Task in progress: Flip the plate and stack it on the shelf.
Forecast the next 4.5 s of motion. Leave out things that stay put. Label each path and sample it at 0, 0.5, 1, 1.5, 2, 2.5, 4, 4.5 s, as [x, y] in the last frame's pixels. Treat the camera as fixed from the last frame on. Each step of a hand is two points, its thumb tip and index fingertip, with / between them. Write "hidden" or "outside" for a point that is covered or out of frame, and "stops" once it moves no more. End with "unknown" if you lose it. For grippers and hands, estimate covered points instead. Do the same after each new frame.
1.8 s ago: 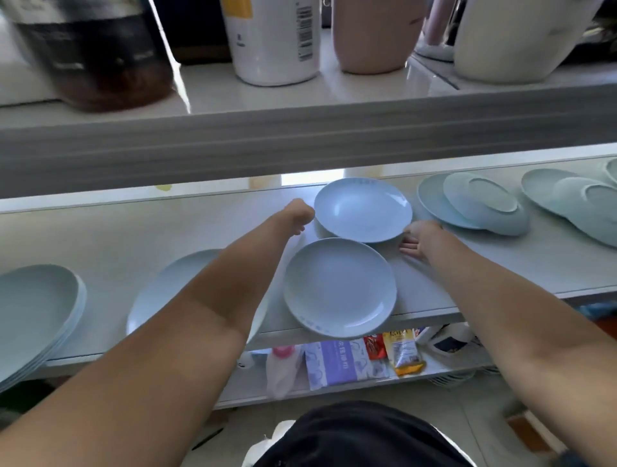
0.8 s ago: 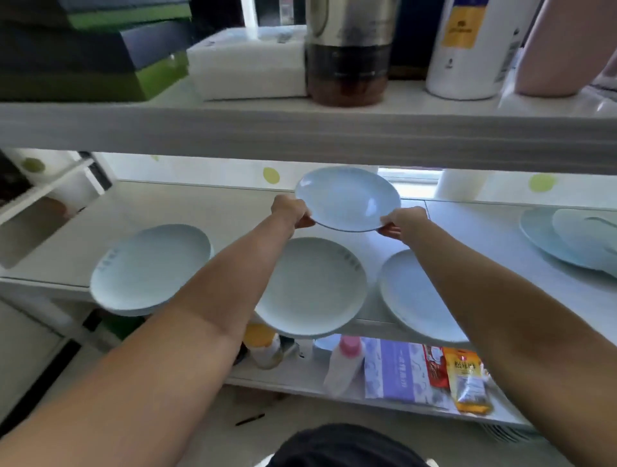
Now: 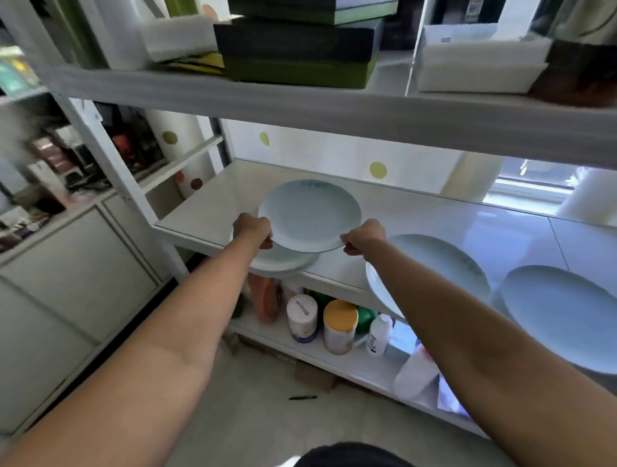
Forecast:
pale blue plate: [309, 216] [287, 230] [284, 233] [284, 233] [284, 233] hidden hidden hidden
left hand: [267, 236]/[264, 229] [242, 247]/[234, 242] [286, 221]/[271, 198] [433, 228]/[424, 200] outside outside outside outside
right hand: [342, 237]/[351, 237] [314, 246]/[323, 250] [331, 228]/[354, 218] [476, 258]/[502, 238] outside outside outside outside

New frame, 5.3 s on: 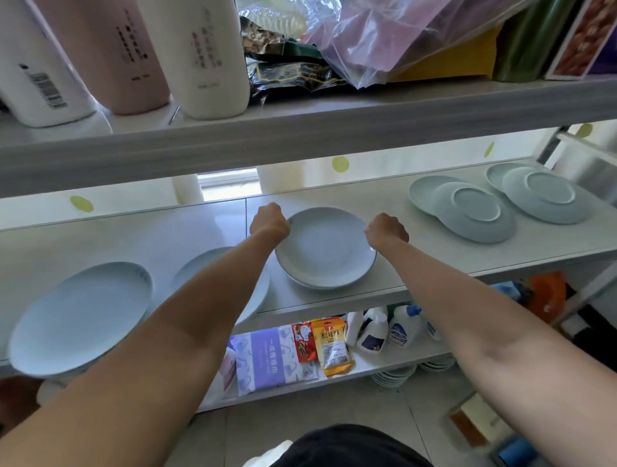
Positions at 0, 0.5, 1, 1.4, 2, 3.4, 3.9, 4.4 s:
pale blue plate: [325, 246] [321, 255] [345, 261] stops
pale blue plate: [473, 211] [473, 211] [473, 211] [473, 211] [473, 211] [479, 172] [434, 223] [432, 248]
left hand: [286, 223]/[280, 223] [283, 234]/[279, 235] [323, 209]/[318, 179] [385, 221]/[396, 186] [445, 221]/[479, 197] [441, 161]/[450, 156] [391, 204]/[406, 200] [395, 212]/[393, 217]
right hand: [374, 231]/[374, 234] [373, 244]/[370, 245] [393, 219]/[398, 204] [452, 244]/[471, 218] [485, 235]/[505, 205] [525, 168]/[526, 165] [463, 228]/[464, 229] [456, 232]/[470, 243]

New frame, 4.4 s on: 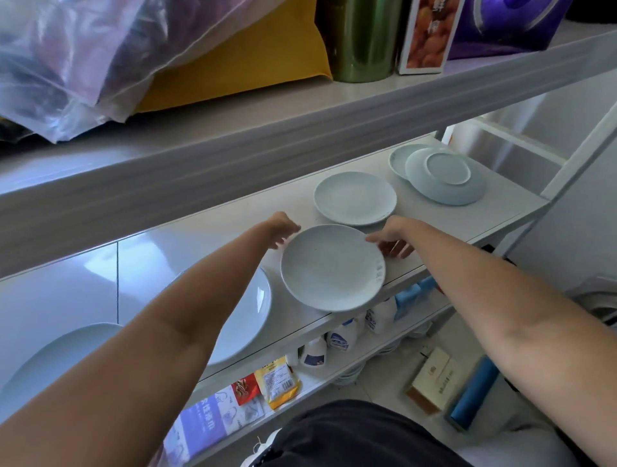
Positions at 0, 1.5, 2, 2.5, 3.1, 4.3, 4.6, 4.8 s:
pale blue plate: [355, 197] [346, 200] [330, 247] [343, 274] stops
left hand: [297, 229]/[296, 236] [303, 219]/[302, 213] [281, 262]/[273, 261] [307, 198]/[293, 163] [383, 209]/[381, 168] [412, 211]/[416, 199] [415, 221]/[427, 201] [404, 209]/[420, 193]
right hand: [365, 240]/[380, 248] [382, 182]/[387, 208] [369, 217]/[383, 253] [418, 192]/[440, 176] [456, 206]/[479, 181] [445, 234]/[460, 208] [465, 215]/[465, 181] [483, 183]/[480, 165]

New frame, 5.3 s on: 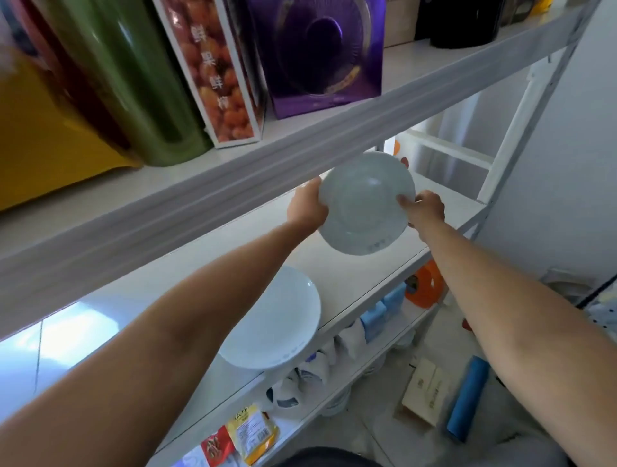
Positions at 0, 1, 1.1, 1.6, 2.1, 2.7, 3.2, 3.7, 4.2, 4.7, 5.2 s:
pale blue plate: [365, 203] [362, 270] [362, 270] [362, 270] [362, 270] [362, 270] [362, 270] [367, 295] [327, 284] [286, 333] hidden
pale blue plate: [350, 181] [350, 181] [350, 181] [350, 181] [358, 190] [357, 216] [361, 249] [363, 258] [314, 252] [257, 308] [241, 331]
left hand: [319, 204]/[327, 194] [319, 222]/[306, 225] [326, 222]/[316, 215] [336, 217]/[346, 192] [335, 216]/[345, 209] [320, 214]/[321, 210] [317, 245]/[312, 246] [318, 248]/[318, 247] [259, 219]/[262, 245] [217, 266]/[216, 299] [182, 269]/[175, 284]
right hand: [397, 195]/[405, 207] [406, 193]/[415, 203] [404, 187]/[412, 197] [397, 193]/[400, 190] [384, 207]/[385, 201] [408, 223]/[400, 218] [415, 255]/[411, 247] [396, 246]/[399, 252] [359, 215]/[366, 235] [307, 258]/[316, 280] [303, 245]/[308, 259]

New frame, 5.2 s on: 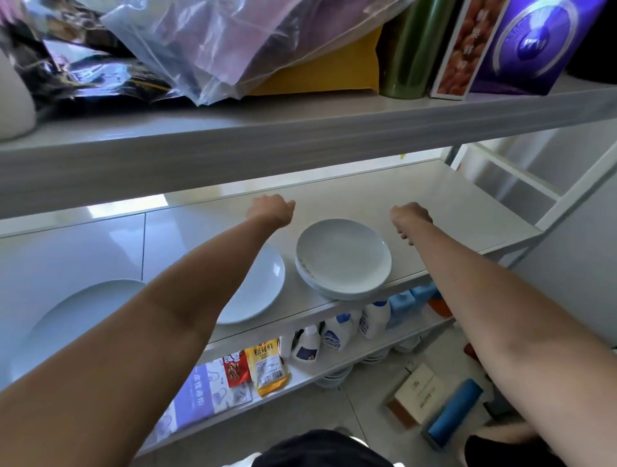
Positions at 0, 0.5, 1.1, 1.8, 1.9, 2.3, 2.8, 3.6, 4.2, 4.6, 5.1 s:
pale blue plate: [77, 323] [77, 323] [77, 323] [77, 323] [77, 323] [77, 323] [77, 323] [77, 323] [77, 323] [104, 334] [107, 330]
pale blue plate: [249, 284] [249, 284] [236, 279] [338, 242] [344, 244] [347, 252] [349, 254] [262, 296] [145, 342] stops
left hand: [291, 200]/[274, 212] [206, 251]/[191, 256] [187, 280]/[191, 283] [304, 229]/[302, 238] [313, 222]/[308, 236] [310, 222]/[287, 232] [309, 231]/[302, 254] [228, 254]/[232, 277] [46, 298]/[51, 303] [6, 344]/[24, 353] [12, 366]/[19, 354]
right hand: [395, 210]/[394, 224] [297, 235]/[294, 246] [261, 256]/[267, 262] [379, 218]/[374, 220] [386, 225]/[379, 235] [384, 226]/[378, 239] [378, 230]/[376, 245] [301, 262]/[307, 270] [171, 259]/[166, 266] [114, 314]/[133, 303] [115, 315]/[135, 303]

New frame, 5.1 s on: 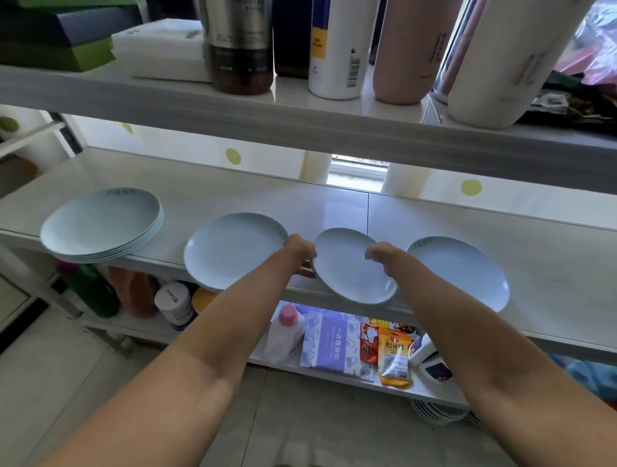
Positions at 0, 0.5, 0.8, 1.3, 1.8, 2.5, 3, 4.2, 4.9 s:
pale blue plate: [100, 221] [100, 221] [100, 221] [100, 221] [100, 221] [116, 223] [131, 214] [238, 239] [238, 241]
stack of pale blue plates: [110, 251] [110, 251] [110, 251] [110, 251] [110, 251] [111, 259] [124, 246] [226, 280] [226, 281]
pale blue plate: [353, 265] [365, 227] [444, 243] [455, 271] [467, 271] stops
left hand: [310, 259]/[313, 254] [322, 220]/[320, 217] [395, 236]/[396, 235] [421, 241]/[398, 249] [227, 200]/[208, 187] [56, 202]/[51, 217] [66, 212]/[82, 215] [173, 237]/[189, 236] [188, 236]/[194, 236]
right hand: [368, 256]/[371, 255] [389, 225]/[399, 226] [486, 226]/[489, 227] [504, 251]/[498, 259] [309, 189]/[320, 193] [135, 219]/[156, 223] [164, 217]/[158, 216] [270, 234]/[272, 239] [272, 236]/[265, 242]

